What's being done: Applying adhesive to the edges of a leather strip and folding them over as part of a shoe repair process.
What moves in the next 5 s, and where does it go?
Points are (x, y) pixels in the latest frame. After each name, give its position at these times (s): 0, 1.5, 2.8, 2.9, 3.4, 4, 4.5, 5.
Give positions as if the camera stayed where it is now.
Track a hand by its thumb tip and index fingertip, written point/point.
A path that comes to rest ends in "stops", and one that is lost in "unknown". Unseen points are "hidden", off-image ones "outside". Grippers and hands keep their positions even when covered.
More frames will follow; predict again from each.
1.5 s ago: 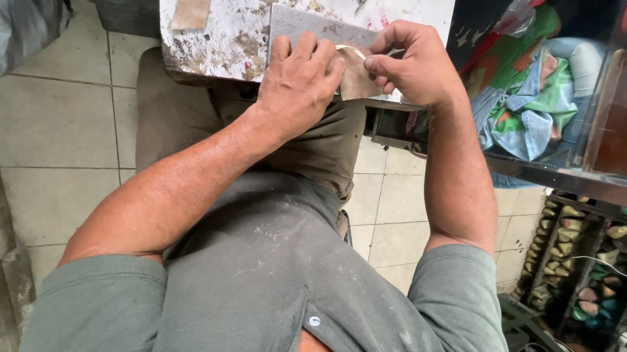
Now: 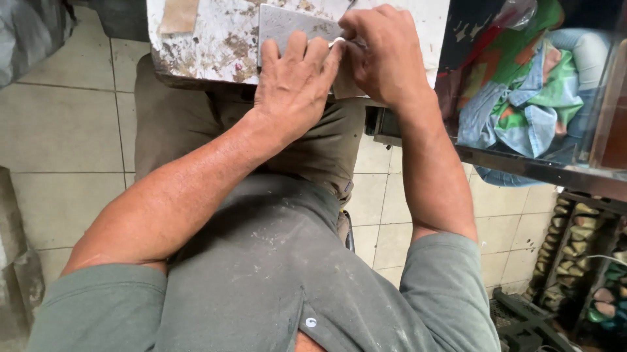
tan leather piece with cream edging: (346, 76) (350, 75) (319, 68) (320, 69) (317, 78) (317, 78) (328, 75) (329, 78)
left hand: (315, 75)/(339, 44) (309, 84)/(339, 55) (327, 90)/(299, 41) (314, 75)/(288, 42) (313, 52)/(305, 37) (314, 52)/(299, 61) (320, 61)/(304, 72) (325, 68)/(316, 69)
right hand: (349, 47)/(354, 36) (372, 50)/(372, 33) (342, 43)/(339, 47) (342, 43)/(339, 44) (343, 44)/(344, 41) (336, 45)/(346, 40) (345, 43)/(352, 39) (344, 40)/(349, 40)

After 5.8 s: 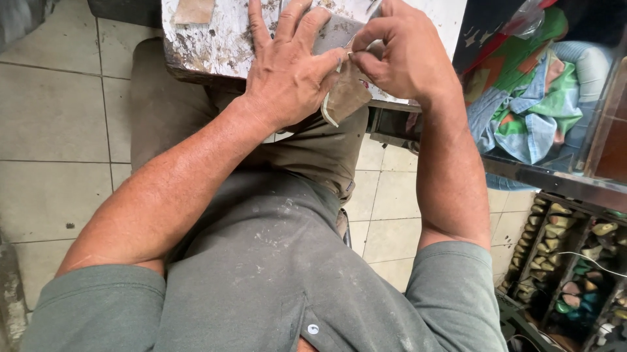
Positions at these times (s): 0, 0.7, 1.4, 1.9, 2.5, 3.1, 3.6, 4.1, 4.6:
tan leather piece with cream edging: (350, 82) (349, 80) (349, 81) (350, 77) (349, 75) (351, 69) stops
left hand: (344, 67)/(335, 63) (342, 67)/(329, 72) (336, 58)/(356, 0) (337, 66)/outside (331, 71)/(332, 0) (334, 70)/(334, 12) (337, 66)/(333, 62) (333, 69)/(328, 63) (334, 71)/(327, 66)
right hand: (360, 57)/(354, 53) (361, 46)/(364, 44) (363, 51)/(368, 40) (358, 52)/(370, 38) (351, 44)/(357, 32) (343, 41)/(373, 24) (350, 41)/(366, 42) (357, 35)/(355, 26) (353, 36)/(349, 35)

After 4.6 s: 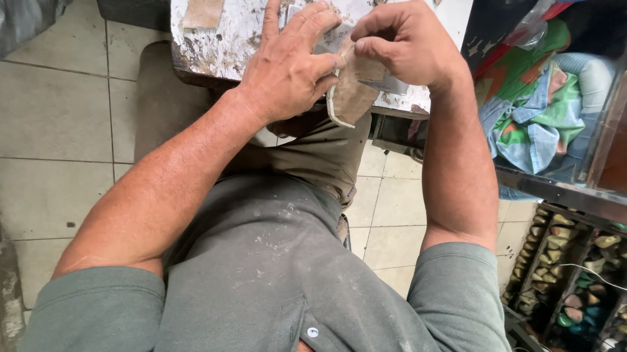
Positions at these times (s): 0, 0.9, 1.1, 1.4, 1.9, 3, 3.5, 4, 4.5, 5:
left hand: (338, 78)/(331, 73) (337, 81)/(328, 75) (338, 81)/(330, 75) (341, 77)/(329, 78) (337, 76)/(326, 78) (337, 77)/(336, 71) (335, 79)/(336, 68) (339, 75)/(332, 72) (337, 84)/(336, 69) (335, 99)/(340, 67)
right hand: (358, 44)/(354, 43) (361, 45)/(364, 47) (357, 38)/(361, 38) (360, 35)/(365, 35) (368, 36)/(377, 40) (361, 44)/(366, 35) (359, 43)/(365, 37) (352, 43)/(360, 44) (352, 40)/(354, 43) (351, 43)/(360, 44)

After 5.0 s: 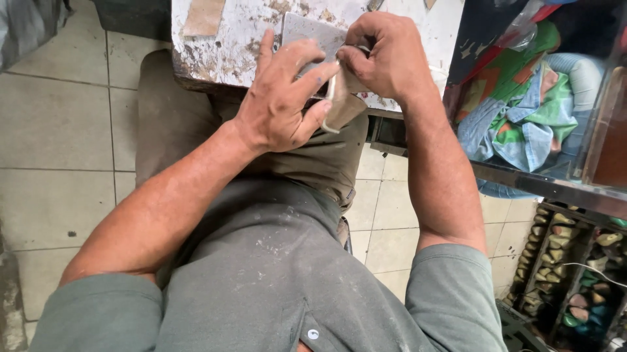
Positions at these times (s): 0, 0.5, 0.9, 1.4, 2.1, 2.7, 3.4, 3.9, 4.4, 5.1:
left hand: (330, 101)/(334, 71) (341, 97)/(321, 80) (331, 99)/(324, 83) (334, 87)/(326, 85) (344, 92)/(324, 76) (342, 77)/(325, 64) (340, 83)/(326, 65) (338, 83)/(325, 60) (338, 79)/(341, 55) (338, 81)/(330, 65)
right hand: (344, 48)/(352, 49) (352, 44)/(353, 46) (352, 48)/(350, 49) (352, 50)/(355, 50) (357, 55)/(356, 52) (358, 56)/(355, 52) (356, 47)/(360, 44) (353, 45)/(355, 47) (352, 48)/(370, 44) (360, 49)/(357, 41)

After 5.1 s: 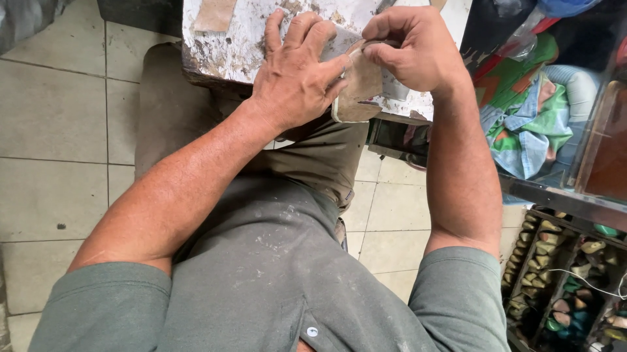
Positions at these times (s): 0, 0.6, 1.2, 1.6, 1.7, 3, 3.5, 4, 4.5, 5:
left hand: (346, 82)/(339, 66) (347, 82)/(339, 65) (347, 81)/(342, 61) (345, 83)/(340, 63) (345, 83)/(340, 63) (343, 76)/(322, 86) (343, 76)/(321, 85) (343, 78)/(321, 85) (345, 81)/(336, 57) (347, 77)/(327, 74)
right hand: (369, 51)/(366, 43) (364, 47)/(360, 41) (365, 48)/(361, 48) (367, 49)/(359, 50) (366, 48)/(359, 50) (365, 63)/(362, 62) (366, 63)/(362, 58) (361, 59)/(364, 55) (360, 57)/(373, 50) (376, 54)/(383, 53)

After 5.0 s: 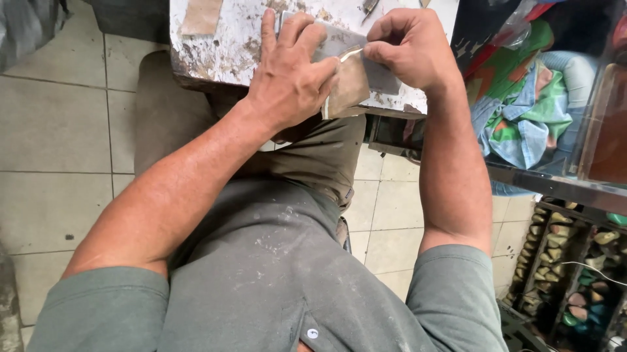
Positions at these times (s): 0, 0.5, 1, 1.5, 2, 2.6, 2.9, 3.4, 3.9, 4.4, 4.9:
left hand: (337, 73)/(317, 72) (338, 73)/(319, 71) (339, 78)/(322, 68) (343, 82)/(328, 64) (340, 82)/(339, 58) (339, 85)/(331, 63) (338, 87)/(332, 62) (340, 76)/(330, 65) (338, 79)/(337, 62) (339, 81)/(337, 62) (334, 81)/(329, 66)
right hand: (365, 50)/(372, 49) (359, 49)/(368, 50) (361, 62)/(364, 58) (362, 63)/(358, 61) (356, 62)/(353, 63) (363, 60)/(360, 54) (359, 52)/(360, 46) (353, 50)/(359, 44) (356, 48)/(365, 38) (361, 46)/(364, 40) (399, 18)/(404, 10)

